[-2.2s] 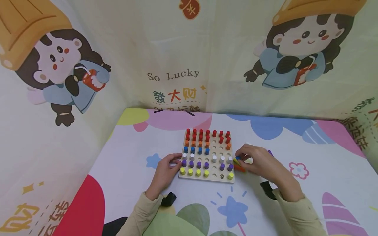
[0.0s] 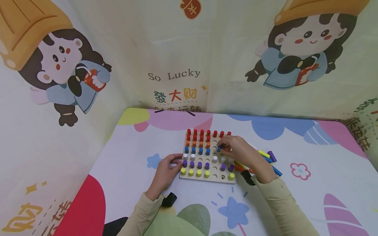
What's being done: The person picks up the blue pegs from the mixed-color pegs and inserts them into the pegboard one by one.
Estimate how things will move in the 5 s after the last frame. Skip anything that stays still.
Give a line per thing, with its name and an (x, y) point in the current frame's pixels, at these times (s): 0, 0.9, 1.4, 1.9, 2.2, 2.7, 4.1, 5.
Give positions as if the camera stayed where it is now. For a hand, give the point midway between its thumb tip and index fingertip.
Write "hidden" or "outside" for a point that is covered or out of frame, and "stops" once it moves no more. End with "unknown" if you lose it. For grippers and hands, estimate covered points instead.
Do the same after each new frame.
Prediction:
right hand: (219, 152) (215, 155) (215, 156) (218, 153) (222, 154) (231, 155) (255, 159) (263, 161)

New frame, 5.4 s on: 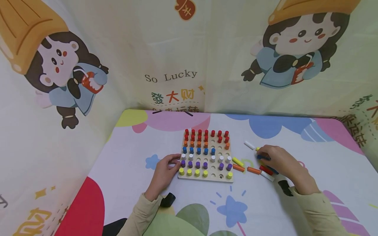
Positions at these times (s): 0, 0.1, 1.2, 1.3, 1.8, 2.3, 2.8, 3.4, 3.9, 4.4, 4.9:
blue wooden peg: (263, 157) (262, 157) (251, 152) (250, 153) (243, 151) (235, 150) (228, 150) (224, 149) (221, 151) stops
right hand: (260, 161) (260, 161) (250, 157) (248, 157) (242, 155) (235, 154) (228, 154) (223, 154) stops

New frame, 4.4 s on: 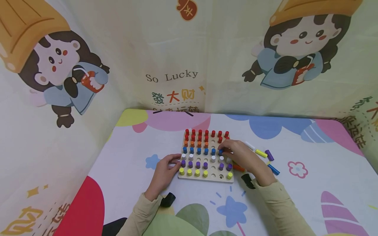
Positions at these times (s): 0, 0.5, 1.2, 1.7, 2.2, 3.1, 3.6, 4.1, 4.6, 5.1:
blue wooden peg: (274, 170) (274, 170) hidden hidden hidden (271, 167) (269, 164) (263, 159) (253, 154) (246, 154)
right hand: (221, 155) (222, 155) (240, 157) (256, 161) (266, 166) (271, 170) (268, 169) (261, 164) (252, 159) (244, 158)

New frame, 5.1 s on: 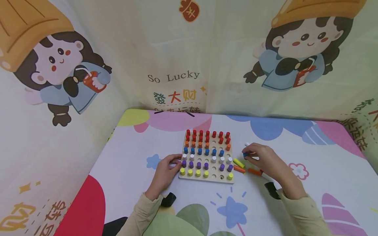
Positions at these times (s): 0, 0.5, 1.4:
blue wooden peg: (246, 155) (237, 154) (230, 154)
right hand: (245, 159) (237, 157) (230, 157)

